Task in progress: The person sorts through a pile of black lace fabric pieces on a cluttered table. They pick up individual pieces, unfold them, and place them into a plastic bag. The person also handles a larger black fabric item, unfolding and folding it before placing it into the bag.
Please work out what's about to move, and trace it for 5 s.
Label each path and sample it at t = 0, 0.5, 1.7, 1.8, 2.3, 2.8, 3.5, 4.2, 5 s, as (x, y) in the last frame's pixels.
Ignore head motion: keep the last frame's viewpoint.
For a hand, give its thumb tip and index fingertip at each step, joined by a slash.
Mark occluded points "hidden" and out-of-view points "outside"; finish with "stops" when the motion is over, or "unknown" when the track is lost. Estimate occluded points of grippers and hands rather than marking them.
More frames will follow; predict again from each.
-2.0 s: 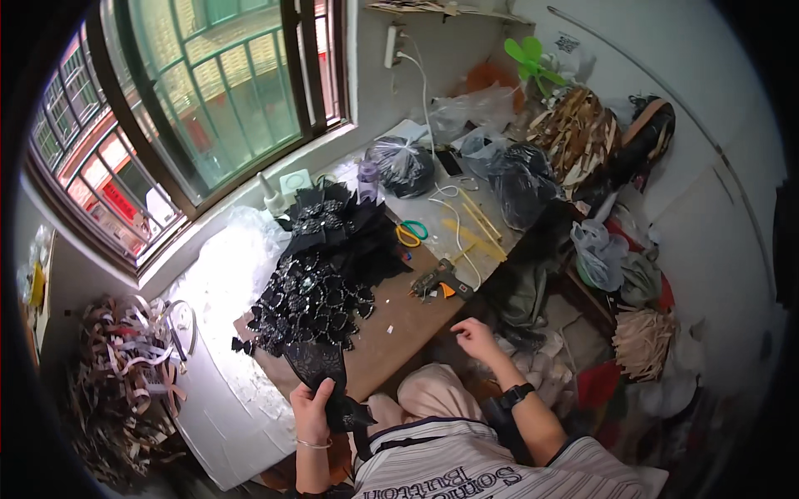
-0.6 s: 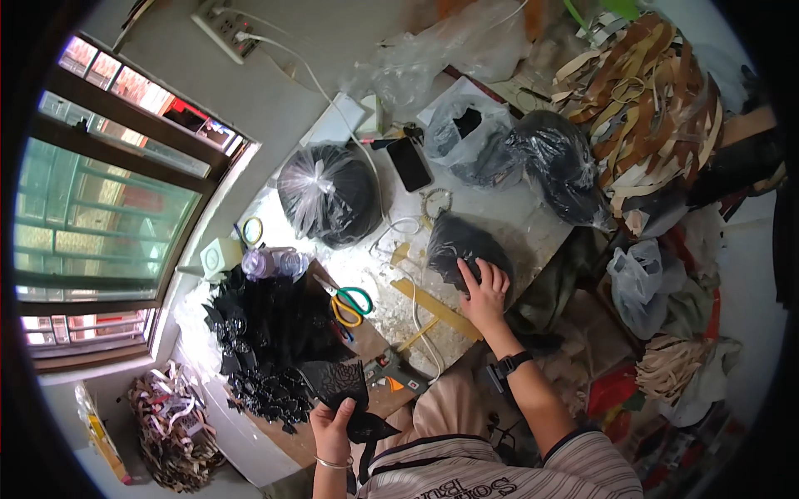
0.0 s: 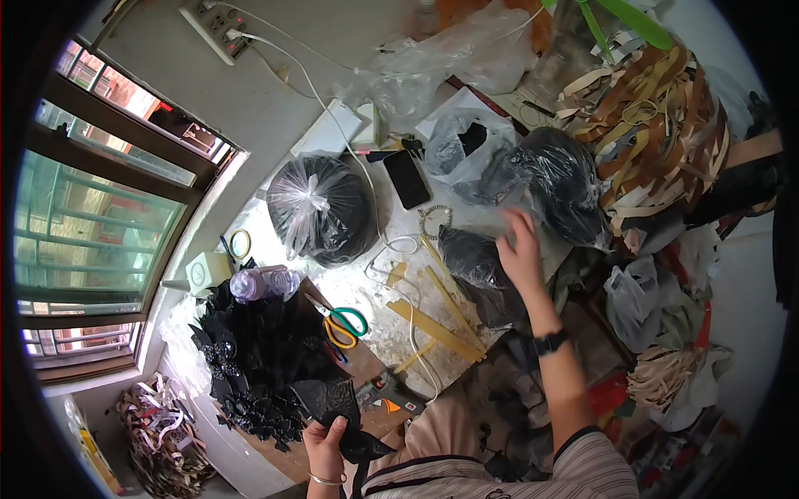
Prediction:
black lace bow piece: (337, 413) (344, 412) (253, 404) (229, 397) (224, 334) stops
clear plastic bag of black fabric: (321, 208) (321, 208) (314, 214) (313, 216) (302, 224) (318, 254) (344, 258) (326, 269) (352, 262)
left hand: (341, 419)/(344, 417) (350, 414)/(353, 412) (231, 416)/(235, 411) (206, 407)/(210, 404) (223, 375)/(205, 357) (280, 264)/(286, 253) (335, 250)/(341, 239) (262, 237)/(272, 227) (370, 333)/(358, 335)
right hand: (507, 241)/(500, 213) (488, 223)/(485, 214) (329, 180)/(341, 188) (331, 186)/(341, 194) (335, 188)/(331, 191) (349, 219)/(348, 227) (369, 277)/(377, 260) (374, 300)/(380, 292) (365, 248)/(383, 225)

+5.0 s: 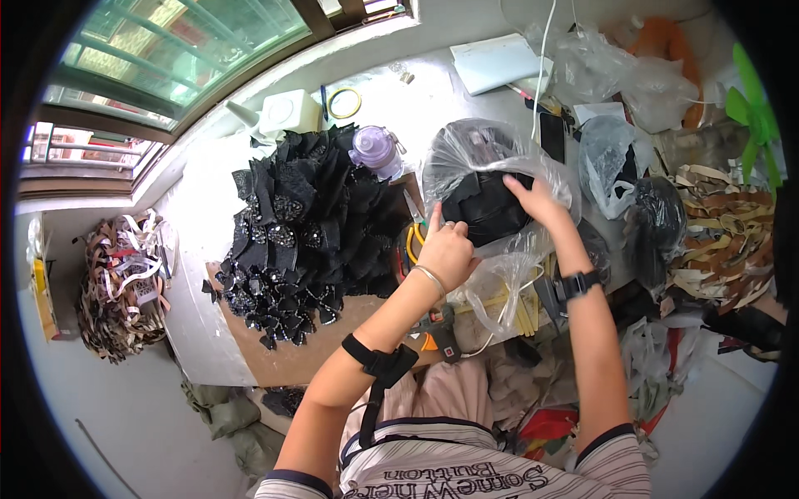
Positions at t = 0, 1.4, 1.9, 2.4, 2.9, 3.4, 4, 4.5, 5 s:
clear plastic bag of black fabric: (487, 185) (488, 152) (475, 134) (487, 154) stops
stack of black lace pieces: (487, 206) (520, 191) (569, 169) (580, 317) (385, 458) (308, 450) (258, 459) (266, 445) (264, 443)
left hand: (477, 263)/(459, 260) (511, 189)/(477, 173) (495, 164)/(476, 169) (465, 259)/(519, 261) (371, 490)/(353, 441) (257, 448)/(272, 441) (228, 464)/(206, 428) (217, 430)/(199, 409) (220, 446)/(227, 426)
right hand: (508, 179)/(524, 169) (538, 182)/(553, 163) (611, 165)/(626, 142) (605, 314)/(616, 289) (389, 444)/(380, 379) (334, 435)/(327, 421) (265, 428)/(249, 414) (296, 425)/(279, 413) (291, 431)/(288, 412)

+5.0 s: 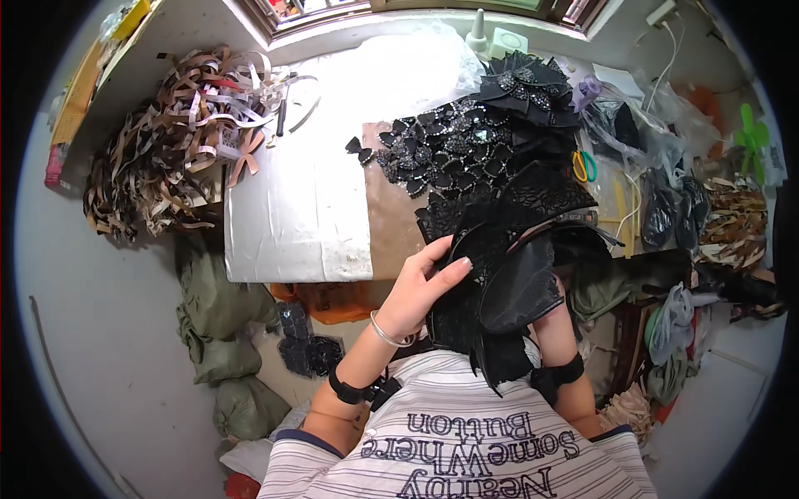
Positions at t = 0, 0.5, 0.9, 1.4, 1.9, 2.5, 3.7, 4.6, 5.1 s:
stack of black lace pieces: (506, 277) (493, 284) (492, 281) (493, 277) (502, 275) (562, 278) (522, 297) (506, 290) (509, 294)
left hand: (469, 265)/(470, 243) (437, 236)/(420, 200) (485, 311)/(463, 241) (446, 257)/(456, 250) (452, 259)/(465, 250) (427, 183)/(396, 166) (482, 280)/(478, 254) (459, 276)/(464, 254) (469, 264)/(462, 262)
right hand: (530, 267)/(519, 248) (514, 269)/(503, 239) (508, 263)/(502, 236) (522, 275)/(519, 240) (530, 273)/(526, 248) (576, 252)/(552, 237) (539, 258)/(517, 254) (517, 262)/(499, 257) (520, 269)/(503, 265)

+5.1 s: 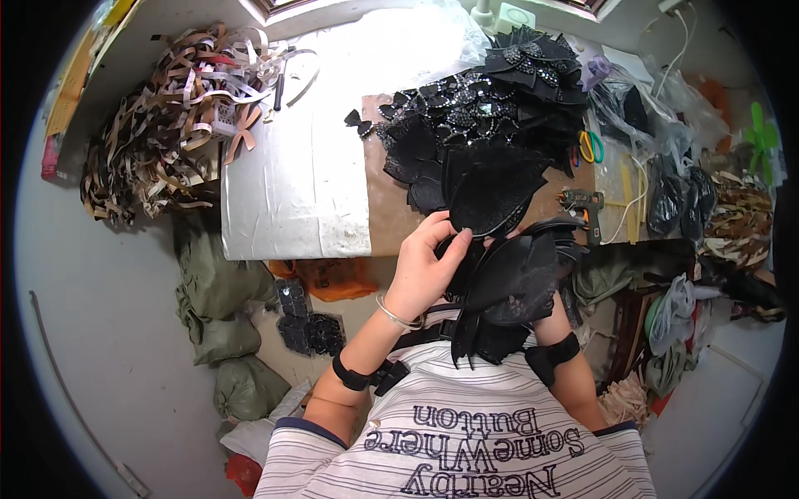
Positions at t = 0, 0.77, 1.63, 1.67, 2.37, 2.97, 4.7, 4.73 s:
stack of black lace pieces: (512, 274) (524, 238) (488, 215) (489, 215) (545, 237) (515, 250) (510, 240) (510, 241)
left hand: (471, 242)/(463, 239) (423, 140)/(420, 149) (476, 174)/(487, 174) (475, 178)/(485, 176) (474, 201)/(498, 219) (493, 219)/(491, 201) (502, 261)/(489, 200) (500, 260)/(488, 201)
right hand: (524, 249)/(506, 244) (545, 219)/(522, 204) (504, 188)/(491, 170) (503, 185)/(492, 168) (567, 202)/(539, 180) (514, 225)/(503, 211) (527, 231)/(505, 225) (528, 232)/(507, 225)

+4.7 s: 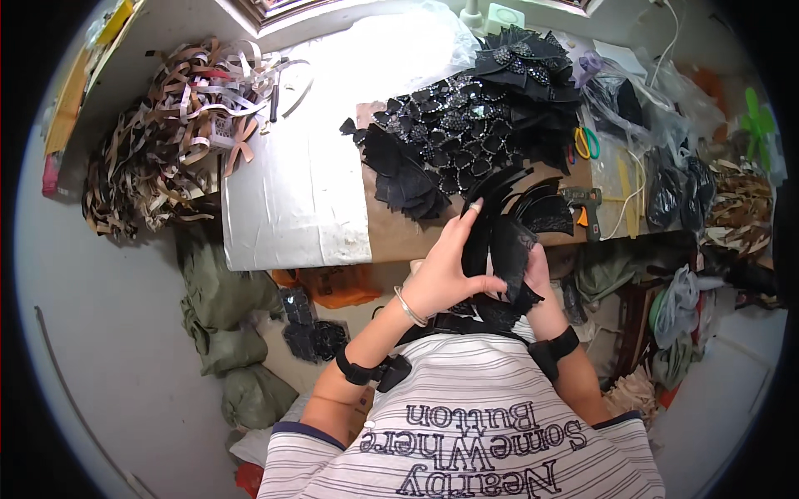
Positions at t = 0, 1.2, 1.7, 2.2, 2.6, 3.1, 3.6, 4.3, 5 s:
clear plastic bag of black fabric: (618, 105) (618, 105) (618, 105) (618, 105) (618, 105) (618, 105) (623, 93) (612, 90) (616, 105)
stack of black lace pieces: (506, 243) (494, 241) (493, 238) (489, 235) (486, 224) (419, 170) (388, 183) (407, 163) (407, 163)
stack of black lace pieces: hidden hidden hidden hidden hidden hidden hidden (614, 110) (646, 106)
left hand: (495, 262)/(481, 205) (476, 233)/(455, 196) (475, 243)/(451, 192) (478, 250)/(445, 190) (454, 230)/(438, 196) (414, 168)/(371, 153) (388, 192)/(348, 188) (416, 209)/(397, 206) (506, 142)/(497, 132)
right hand: (524, 233)/(502, 227) (529, 228)/(516, 217) (533, 226)/(510, 197) (535, 219)/(499, 186) (502, 240)/(487, 216) (488, 183)/(489, 152) (634, 138)/(631, 131) (607, 97)/(616, 69) (664, 120)/(666, 108)

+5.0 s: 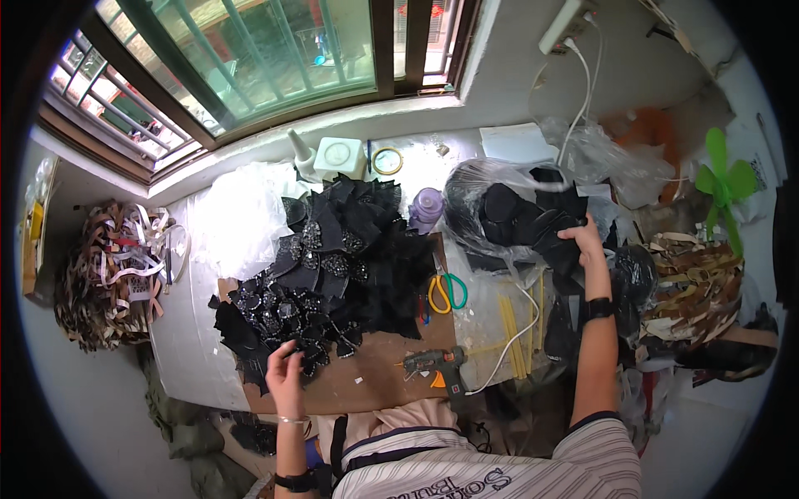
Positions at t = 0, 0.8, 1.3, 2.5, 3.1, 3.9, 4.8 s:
stack of black lace pieces: (537, 218) (320, 423) (284, 436) (299, 439) (331, 408) (293, 411) (264, 430)
glossy black bow piece: hidden hidden hidden (173, 361) (159, 358) (217, 434) (177, 397)
left hand: (297, 357)/(291, 345) (305, 408)/(291, 382) (180, 387)/(194, 380) (206, 351)/(211, 349) (177, 346)/(184, 341) (221, 390)/(250, 410) (231, 426)/(247, 411)
right hand: (562, 235)/(570, 208) (369, 441)/(338, 397) (278, 448)/(267, 418) (300, 454)/(298, 431) (327, 421)/(329, 403) (291, 417)/(279, 410) (271, 433)/(267, 418)

